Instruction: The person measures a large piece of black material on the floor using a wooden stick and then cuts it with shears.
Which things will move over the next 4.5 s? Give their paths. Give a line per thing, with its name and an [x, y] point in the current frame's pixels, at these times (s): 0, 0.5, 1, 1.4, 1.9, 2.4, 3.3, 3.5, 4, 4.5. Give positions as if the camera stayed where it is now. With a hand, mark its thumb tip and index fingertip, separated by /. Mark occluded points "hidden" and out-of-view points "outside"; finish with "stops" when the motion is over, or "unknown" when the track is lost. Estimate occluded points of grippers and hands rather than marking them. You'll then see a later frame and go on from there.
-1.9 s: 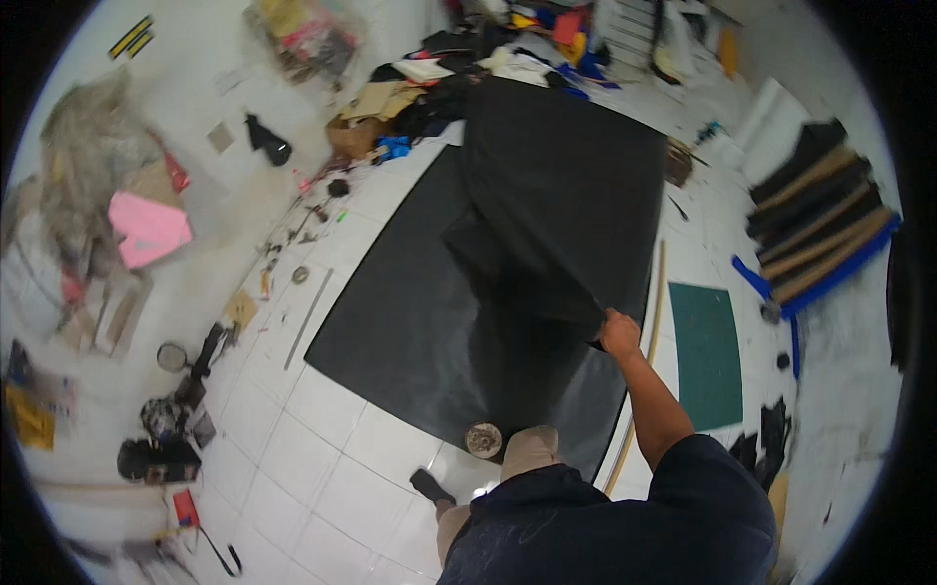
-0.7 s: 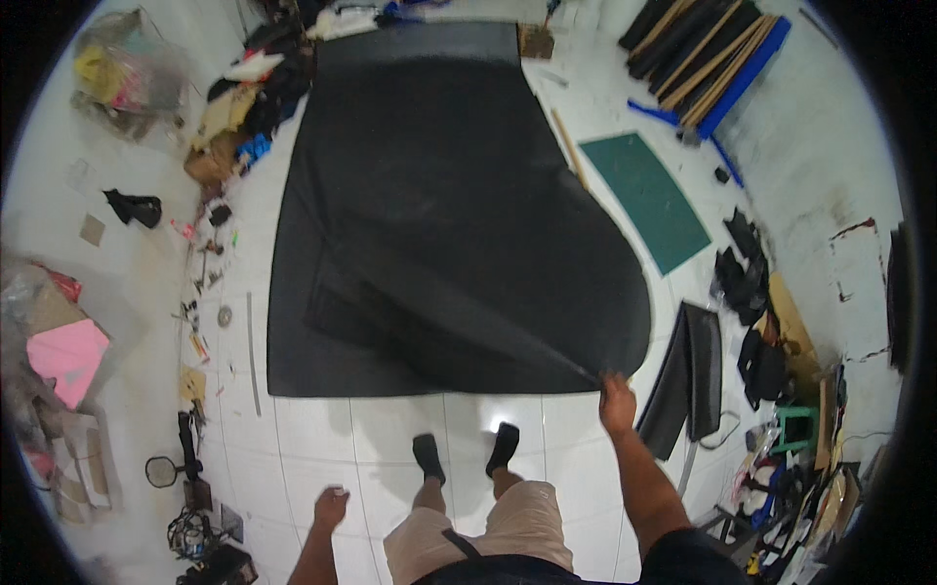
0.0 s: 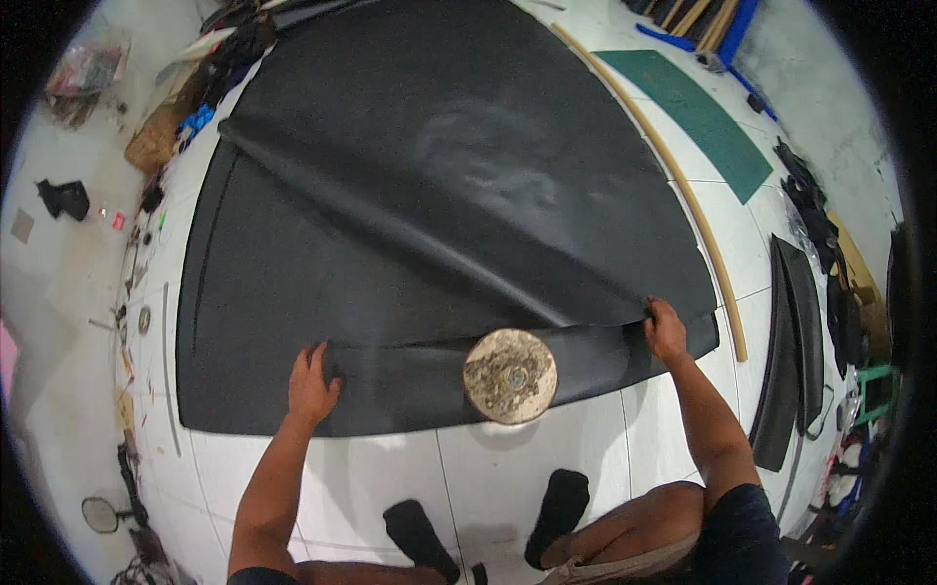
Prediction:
large black leather-like sheet: [432, 212] [430, 220] [374, 208] [390, 207] [421, 202] [414, 210] [415, 233] [438, 241] [477, 247] [496, 234]
round concrete-filled can weight: [509, 377] [509, 377] [509, 377] [509, 377] [509, 377] [509, 377] [505, 441] [515, 484] [518, 499] [518, 499]
left hand: [338, 382]/[323, 345] [360, 373]/[359, 344] [322, 374]/[323, 365] [307, 387]/[303, 379] [283, 389]/[282, 377] [301, 400]/[301, 385] [327, 383]/[332, 392] [326, 389]/[326, 400] [319, 392]/[325, 402] [308, 399]/[312, 406]
right hand: [654, 317]/[654, 300] [694, 280]/[693, 267] [654, 316]/[648, 294] [641, 318]/[637, 300] [618, 310]/[615, 296] [628, 316]/[631, 292] [509, 458]/[507, 433] [515, 494]/[522, 473] [579, 381]/[595, 383] [692, 316]/[686, 333]

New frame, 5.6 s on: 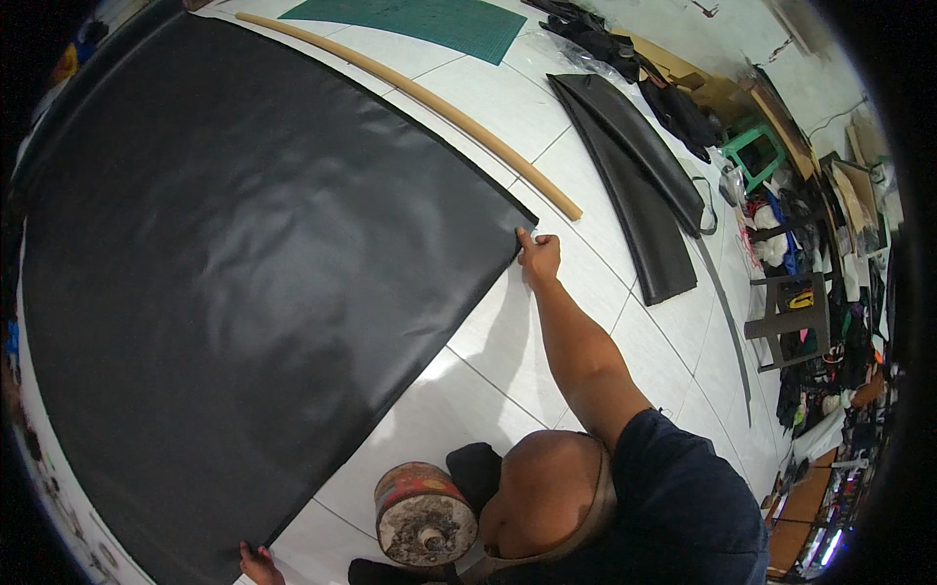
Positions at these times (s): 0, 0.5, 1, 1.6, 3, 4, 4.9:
large black leather-like sheet: [249, 271] [243, 273] [242, 270] [246, 346] [169, 420] [201, 335] [168, 264]
round concrete-filled can weight: [423, 516] [423, 516] [423, 516] [423, 516] [423, 516] [423, 516] [375, 521]
left hand: [242, 543]/[245, 537] [252, 550]/[248, 544] [240, 544]/[249, 543] [244, 546]/[251, 544] [230, 570]/[237, 570] [287, 529]/[266, 518] [287, 526]/[260, 505]
right hand: [521, 229]/[537, 240] [521, 225]/[535, 225] [518, 229]/[529, 220] [525, 228]/[538, 216] [417, 383]/[396, 376] [396, 395]/[381, 385] [398, 515]/[388, 498]

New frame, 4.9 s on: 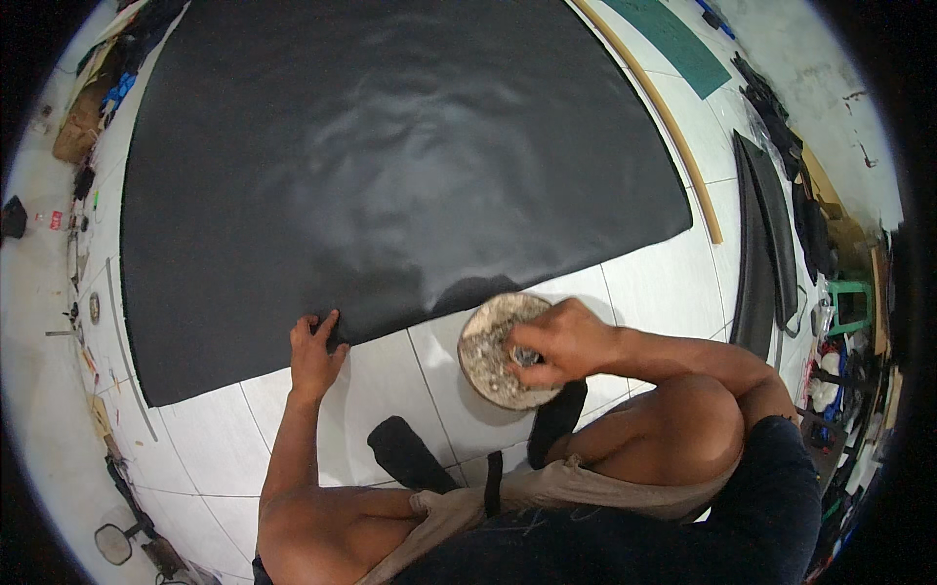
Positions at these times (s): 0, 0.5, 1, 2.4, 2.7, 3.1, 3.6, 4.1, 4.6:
round concrete-filled can weight: [509, 351] [479, 236] [466, 231] hidden hidden hidden [494, 157] stops
left hand: [344, 349]/[333, 314] [348, 361]/[340, 327] [346, 343]/[331, 326] [706, 84]/[659, 94] outside outside outside unknown
right hand: [521, 362]/[523, 341] [484, 262]/[492, 239] [485, 281]/[474, 245] [850, 200]/[841, 214] [839, 266]/[835, 276] [824, 143]/[822, 153] [762, 2]/[765, 6] outside outside

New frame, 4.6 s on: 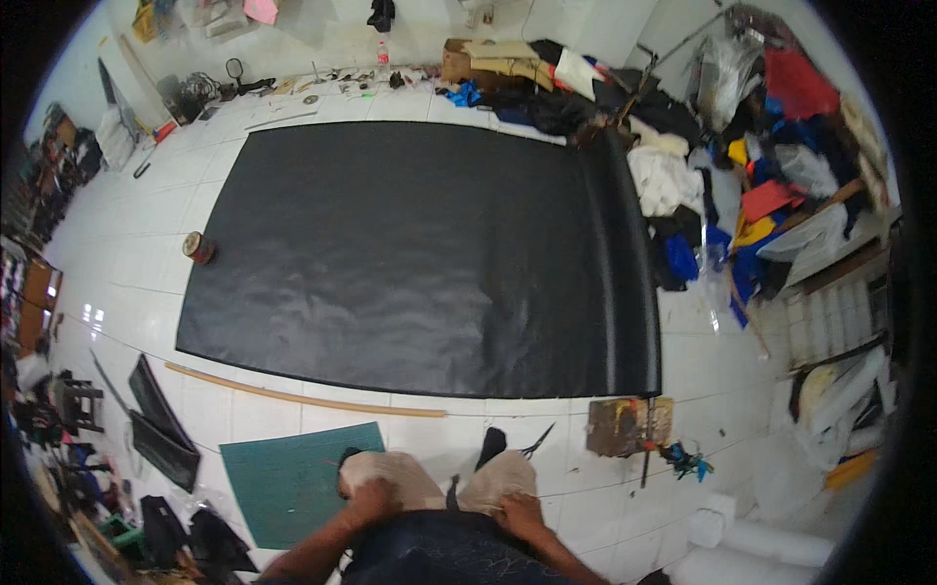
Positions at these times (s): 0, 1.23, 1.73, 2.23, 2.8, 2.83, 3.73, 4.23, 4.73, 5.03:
long wooden stick: [300, 398] [300, 398] [300, 398] [343, 404] [389, 350] [389, 349] [519, 292] [453, 296] [347, 386] [352, 405]
left hand: [399, 499]/[394, 490] [406, 449]/[399, 433] [351, 388]/[339, 380] [341, 397]/[333, 403] [364, 371]/[345, 366] [364, 373]/[343, 367] [359, 384]/[341, 378] [358, 387]/[340, 383] [351, 394]/[336, 391] [360, 401]/[349, 406]
right hand: [490, 513]/[500, 505] [451, 386]/[446, 366] [490, 405]/[486, 388] [465, 407]/[462, 390] [473, 380]/[470, 367] [475, 379]/[471, 366] [549, 363]/[557, 354] [495, 355]/[500, 341] [439, 404]/[432, 388] [446, 420]/[436, 406]

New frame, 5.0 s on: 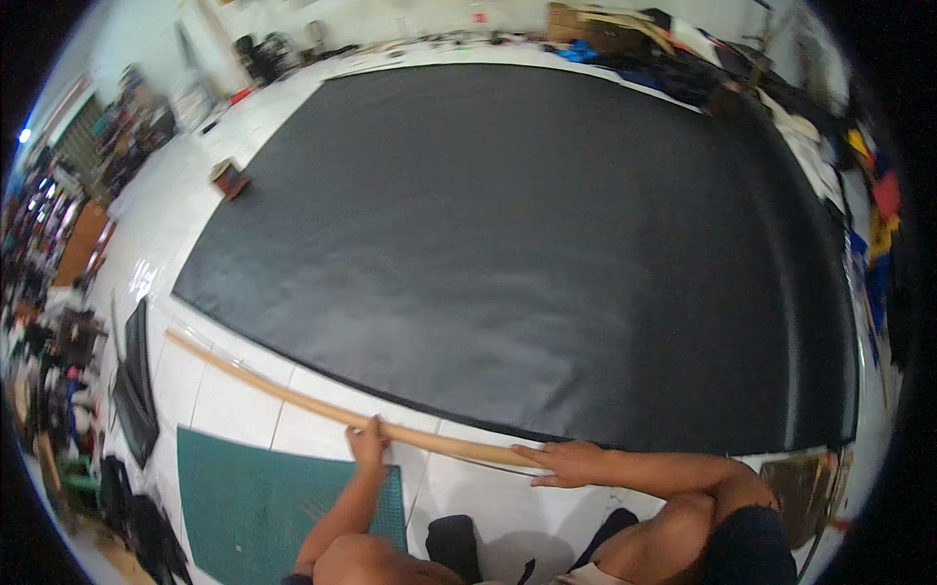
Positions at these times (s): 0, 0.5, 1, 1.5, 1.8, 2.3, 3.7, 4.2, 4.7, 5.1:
large black leather-like sheet: [520, 249] [520, 249] [520, 249] [520, 249] [520, 249] [624, 335] [628, 334] [628, 322] [629, 296] [626, 298]
long wooden stick: [351, 418] [369, 454] [393, 449] stops
large black-handled shears: hidden hidden [705, 514] [707, 517] [660, 497] [652, 490] [641, 481] [653, 454] [663, 437] [668, 414]
left hand: [376, 417]/[359, 421] [355, 407]/[332, 391] [507, 440]/[524, 417] [590, 461]/[601, 441] [590, 456]/[596, 446] [602, 450]/[602, 442] [609, 449]/[608, 445] [602, 450]/[603, 445] [588, 473]/[596, 446] [583, 474]/[596, 444]
right hand: [532, 483]/[518, 451] [647, 424]/[653, 397] [674, 527]/[685, 531] [641, 543]/[640, 548] [628, 534]/[621, 540] [610, 511]/[601, 524] [589, 505]/[590, 518] [594, 475]/[596, 491] [604, 454]/[602, 472] [607, 432]/[608, 451]

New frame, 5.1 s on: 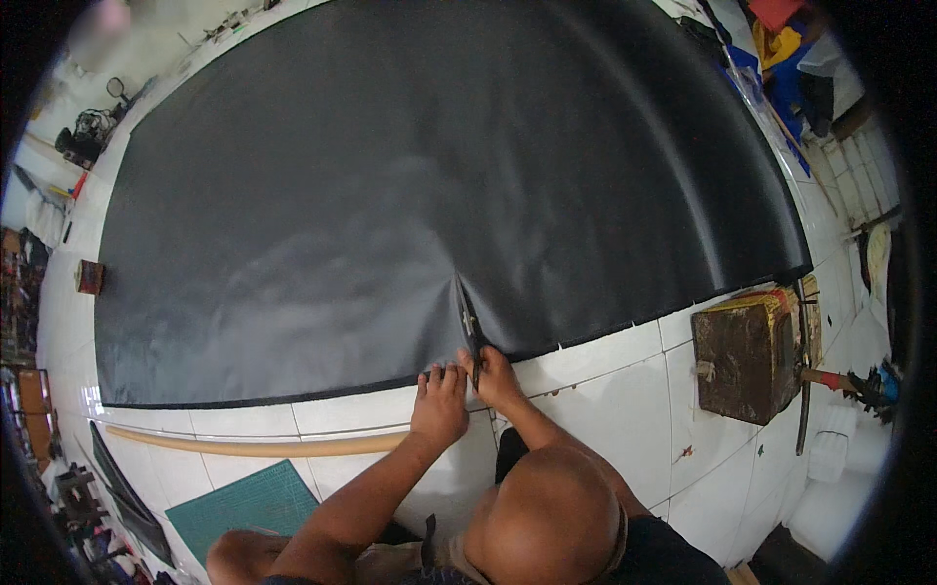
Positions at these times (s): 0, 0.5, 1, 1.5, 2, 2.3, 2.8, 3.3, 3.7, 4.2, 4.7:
large black leather-like sheet: [425, 197] [430, 220] [442, 218] [446, 197] [441, 198] [430, 180] [397, 165] [403, 157] [398, 153] [430, 218] [430, 218]
large black-handled shears: [470, 331] [501, 370] [475, 357] [461, 324] [452, 273] [454, 261] [440, 215] [425, 172] [417, 147] [415, 119] [416, 119]
left hand: [459, 403]/[457, 366] [454, 369]/[447, 366] [439, 364]/[431, 364] [453, 391]/[455, 371] [458, 407]/[456, 370] [461, 411]/[457, 371] [479, 409]/[462, 367] [485, 421]/[481, 371] [478, 418]/[481, 374] [474, 365]/[450, 315] [408, 176]/[386, 153]
right hand: [459, 352]/[478, 368] [499, 392]/[501, 410] [473, 379]/[476, 400] [447, 340]/[464, 365] [438, 284]/[451, 316] [438, 282]/[452, 309] [427, 226]/[443, 255] [412, 178]/[423, 213] [403, 149]/[416, 175] [403, 120]/[412, 143] [404, 127]/[417, 150]

